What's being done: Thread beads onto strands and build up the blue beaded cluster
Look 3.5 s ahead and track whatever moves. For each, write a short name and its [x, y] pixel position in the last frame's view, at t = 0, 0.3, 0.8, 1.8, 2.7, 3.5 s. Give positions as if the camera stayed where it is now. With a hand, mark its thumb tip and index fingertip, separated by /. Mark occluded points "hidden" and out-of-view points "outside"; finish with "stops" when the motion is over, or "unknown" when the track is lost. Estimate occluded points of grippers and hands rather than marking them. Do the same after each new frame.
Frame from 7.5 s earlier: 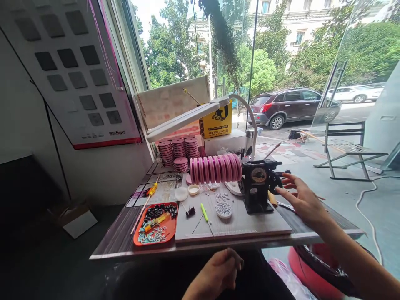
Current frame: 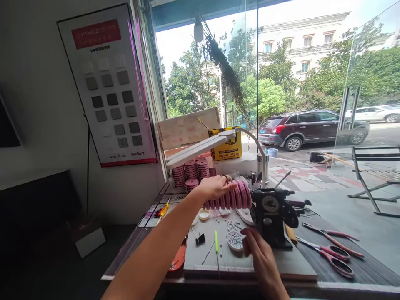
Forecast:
left hand: [239, 183]/[230, 182] [233, 182]/[226, 182] [231, 185]/[225, 184] [232, 184]/[225, 184] [204, 187]/[200, 177] [261, 228]/[264, 228]
right hand: [245, 231]/[246, 235] [237, 238]/[239, 223] [225, 215]/[227, 232] [213, 212]/[206, 222] [290, 211]/[285, 204] [221, 184]/[225, 184]

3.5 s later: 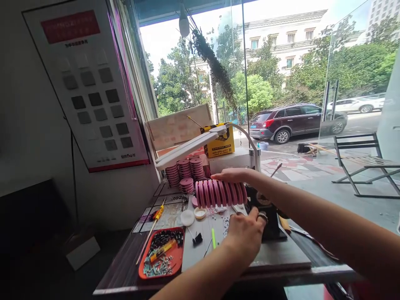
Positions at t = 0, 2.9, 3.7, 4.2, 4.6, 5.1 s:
bundle of short dark tubes: [198, 240] [199, 242] [191, 226] [183, 217] [180, 225] [189, 245]
small cream round dish: [200, 214] [200, 214] [200, 214] [201, 214] [201, 219] [198, 246]
left hand: [257, 224]/[260, 224] [193, 250]/[197, 242] [189, 229]/[192, 224] [182, 221]/[182, 218] [179, 231]/[180, 226] [187, 253]/[189, 243]
right hand: [215, 184]/[219, 183] [212, 257]/[205, 253] [205, 244]/[201, 236] [206, 229]/[204, 232] [205, 227]/[205, 234] [205, 252]/[198, 244]

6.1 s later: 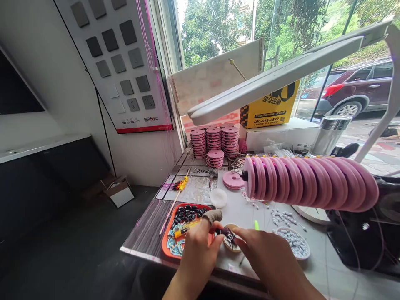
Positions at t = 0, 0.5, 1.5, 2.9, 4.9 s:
bundle of short dark tubes: [228, 236] [227, 229] [232, 232] [230, 233] [235, 230]
left hand: [216, 234]/[221, 222] [220, 231]/[222, 224] [220, 230]/[223, 220] [216, 230]/[219, 224] [230, 216]/[233, 210]
right hand: [239, 235]/[229, 236] [239, 235]/[231, 230] [242, 236]/[231, 231] [250, 248]/[242, 246] unknown

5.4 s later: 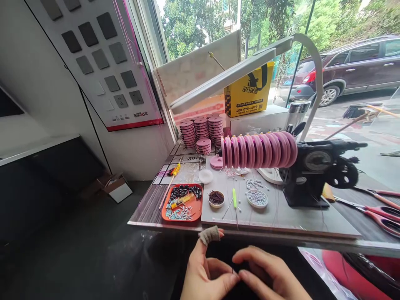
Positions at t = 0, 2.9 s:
translucent white round lid: [205, 176] [215, 204]
left hand: [242, 277]/[221, 236] [216, 215]/[214, 187]
right hand: [241, 270]/[234, 267] [248, 234]/[241, 233]

